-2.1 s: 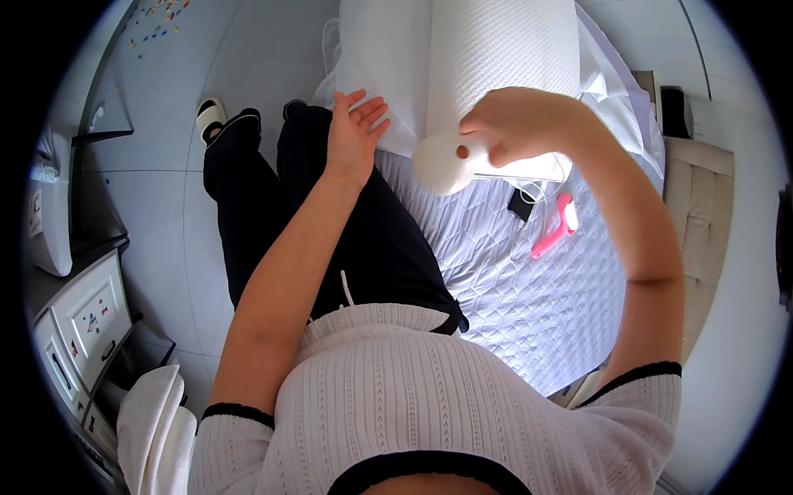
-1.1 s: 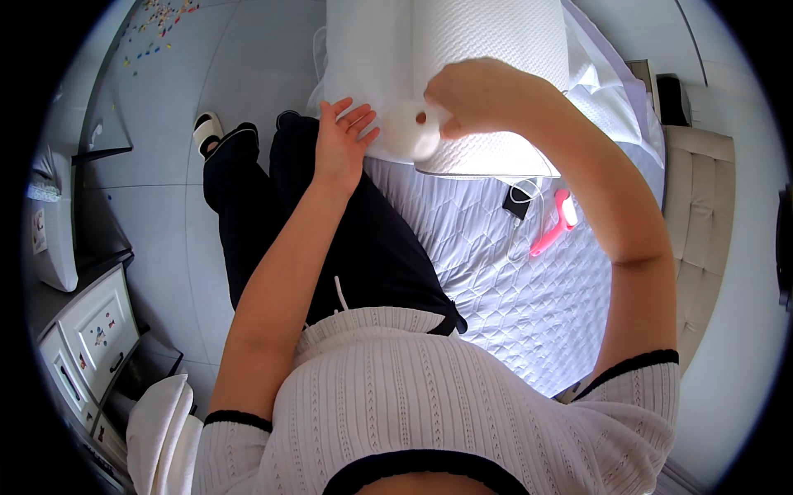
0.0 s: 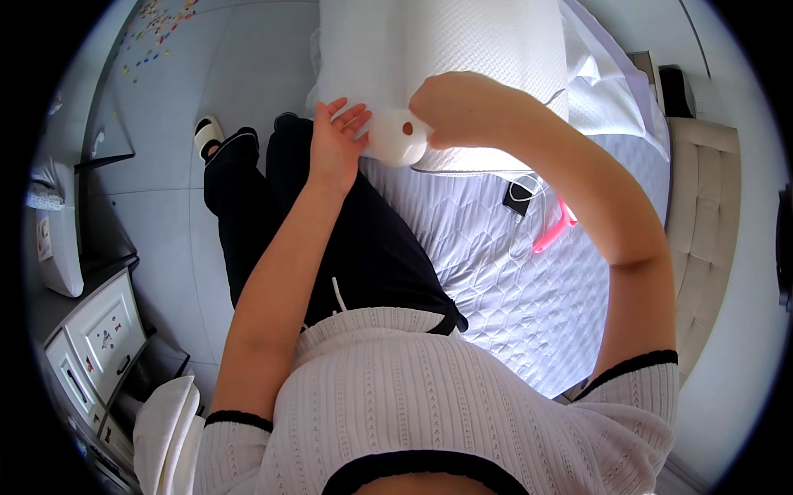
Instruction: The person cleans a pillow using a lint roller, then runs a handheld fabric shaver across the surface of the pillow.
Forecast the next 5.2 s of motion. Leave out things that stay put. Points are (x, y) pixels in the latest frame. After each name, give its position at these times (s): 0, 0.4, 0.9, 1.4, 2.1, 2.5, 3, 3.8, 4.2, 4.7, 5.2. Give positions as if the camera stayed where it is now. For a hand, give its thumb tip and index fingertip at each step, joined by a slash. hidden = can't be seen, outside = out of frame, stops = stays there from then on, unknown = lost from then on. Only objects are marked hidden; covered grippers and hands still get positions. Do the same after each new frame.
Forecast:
white fabric shaver: (406, 132) (441, 118) (424, 100) (433, 76) (448, 83) (466, 71) (435, 69) (403, 81) (419, 57) (435, 90) (455, 80)
right hand: (441, 140)/(438, 123) (485, 130)/(473, 109) (462, 117)/(449, 93) (465, 97)/(459, 72) (479, 97)/(468, 73) (498, 90)/(485, 67) (464, 85)/(451, 59) (433, 92)/(426, 75) (451, 80)/(440, 57) (471, 99)/(450, 74) (489, 99)/(467, 73)

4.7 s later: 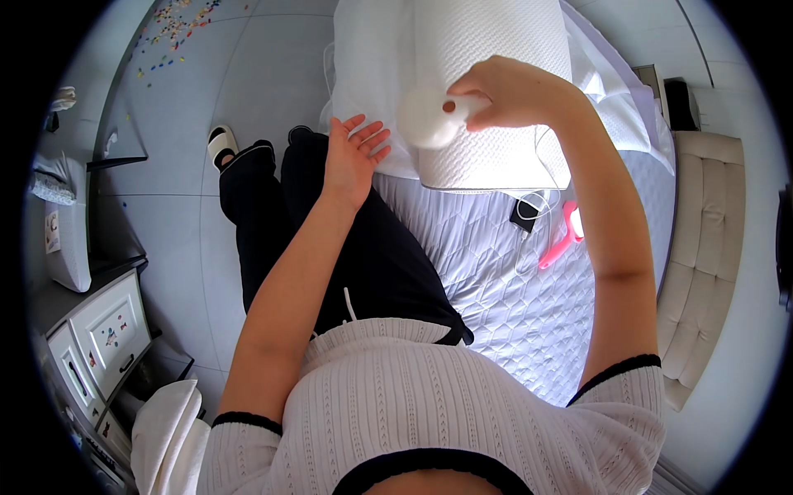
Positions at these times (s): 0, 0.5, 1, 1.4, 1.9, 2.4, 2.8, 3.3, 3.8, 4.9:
white fabric shaver: (446, 110) (465, 101) (458, 86) (445, 132) (427, 106) (417, 73) (412, 87) (423, 48) (453, 43) (421, 72)
right hand: (480, 119)/(460, 94) (497, 119)/(476, 93) (486, 105)/(477, 86) (481, 141)/(448, 111) (461, 115)/(433, 91) (446, 76)/(425, 62) (437, 85)/(418, 75) (451, 61)/(437, 44) (474, 64)/(467, 37) (449, 79)/(435, 60)

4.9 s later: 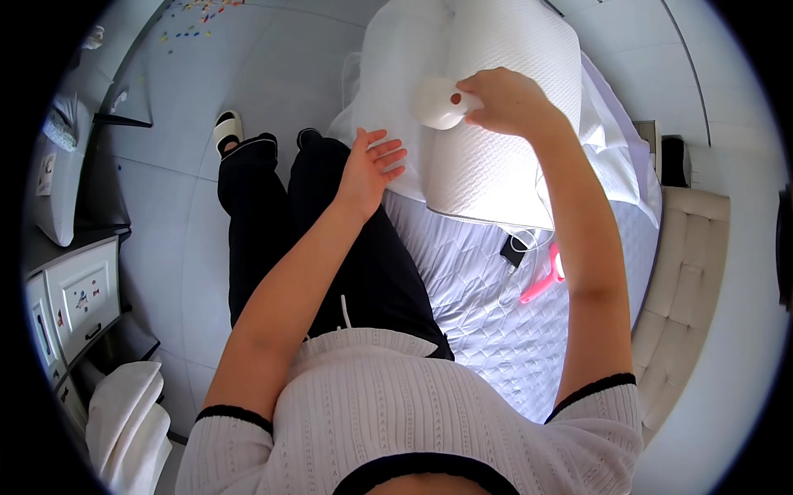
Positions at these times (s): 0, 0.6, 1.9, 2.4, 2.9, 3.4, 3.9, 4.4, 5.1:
white fabric shaver: (452, 101) (438, 109) (496, 147) (506, 159) (501, 196) (539, 174) (481, 197) (540, 194) (516, 220)
right hand: (477, 114)/(466, 93) (469, 123)/(457, 103) (516, 170)/(505, 136) (518, 183)/(513, 149) (507, 216)/(508, 183) (536, 197)/(547, 171) (490, 223)/(497, 187) (532, 218)/(544, 198) (514, 241)/(526, 210)

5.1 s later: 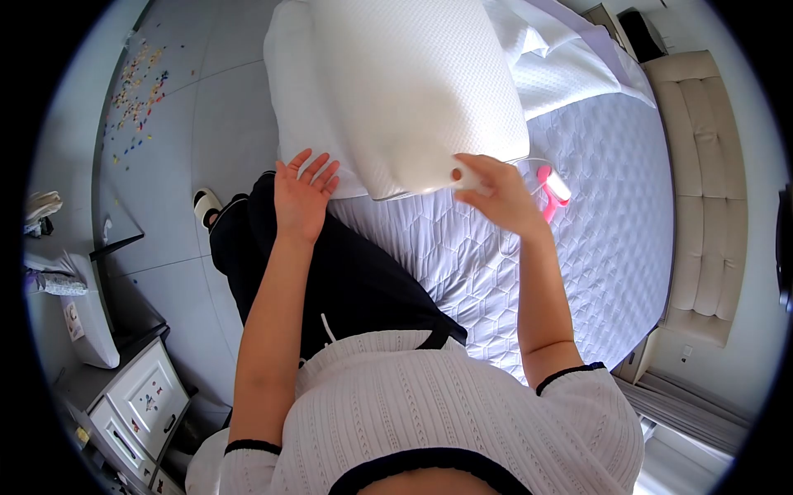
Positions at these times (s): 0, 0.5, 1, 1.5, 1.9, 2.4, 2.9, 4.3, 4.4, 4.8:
white fabric shaver: (450, 172) (452, 146) (476, 171) (457, 192) (441, 197) (433, 200) (421, 175) (299, 17) (297, 21) (308, 70)
right hand: (459, 195)/(457, 157) (456, 174)/(458, 149) (477, 195)/(481, 171) (462, 218)/(465, 179) (445, 221)/(450, 183) (443, 224)/(447, 188) (431, 198)/(438, 160) (321, 15)/(310, 4) (320, 17)/(308, 7) (331, 63)/(315, 51)

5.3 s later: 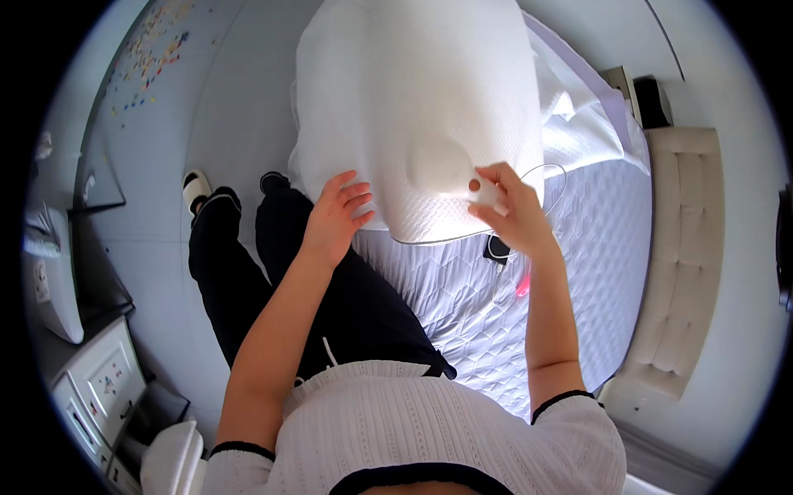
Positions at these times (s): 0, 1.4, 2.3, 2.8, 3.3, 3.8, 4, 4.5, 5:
white fabric shaver: (467, 182) (482, 114) (523, 216) (408, 219) (538, 241) (400, 230) (428, 232) (491, 237) (507, 237)
white textured pillow: (454, 111) (407, 68) (475, 135) (482, 143) stops
left hand: (335, 179)/(357, 174) (340, 135)/(318, 121) (384, 140)/(357, 113) (359, 164)/(360, 146) (361, 178)/(356, 160) (345, 182)/(351, 170) (343, 187)/(350, 176) (336, 186)/(349, 177) (336, 182)/(348, 175)
right hand: (474, 207)/(479, 176) (481, 135)/(476, 121) (509, 228)/(518, 225) (401, 249)/(418, 222) (525, 249)/(527, 247) (394, 250)/(417, 230) (415, 252)/(435, 236) (462, 245)/(474, 237) (482, 244)/(492, 241)

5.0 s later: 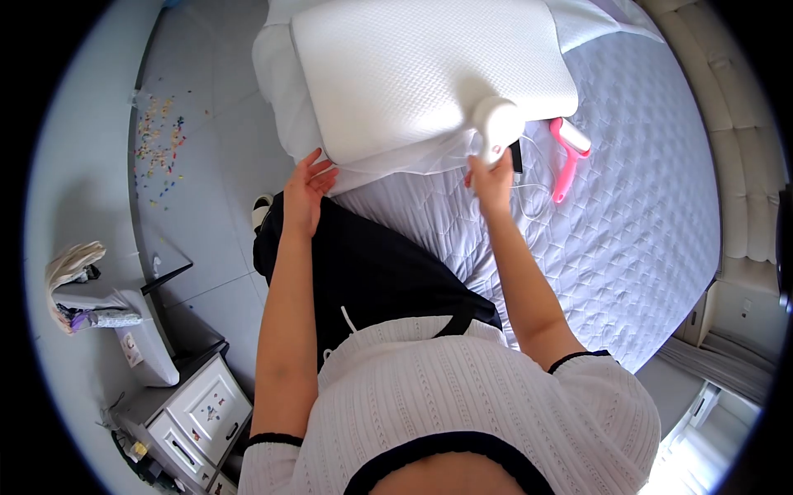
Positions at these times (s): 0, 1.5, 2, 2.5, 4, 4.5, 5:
white fabric shaver: (494, 139) (506, 135) (490, 130) (393, 127) (503, 107) (436, 145) (367, 190)
left hand: (301, 160)/(320, 152) (296, 162)/(316, 152) (294, 161)/(316, 152) (298, 159)/(318, 150) (298, 163)/(320, 153) (288, 163)/(312, 152) (276, 161)/(306, 149)
right hand: (470, 157)/(482, 150) (481, 152)/(495, 148) (469, 149)/(483, 145) (380, 158)/(390, 140) (499, 126)/(495, 126) (329, 178)/(335, 155) (368, 215)/(371, 193)

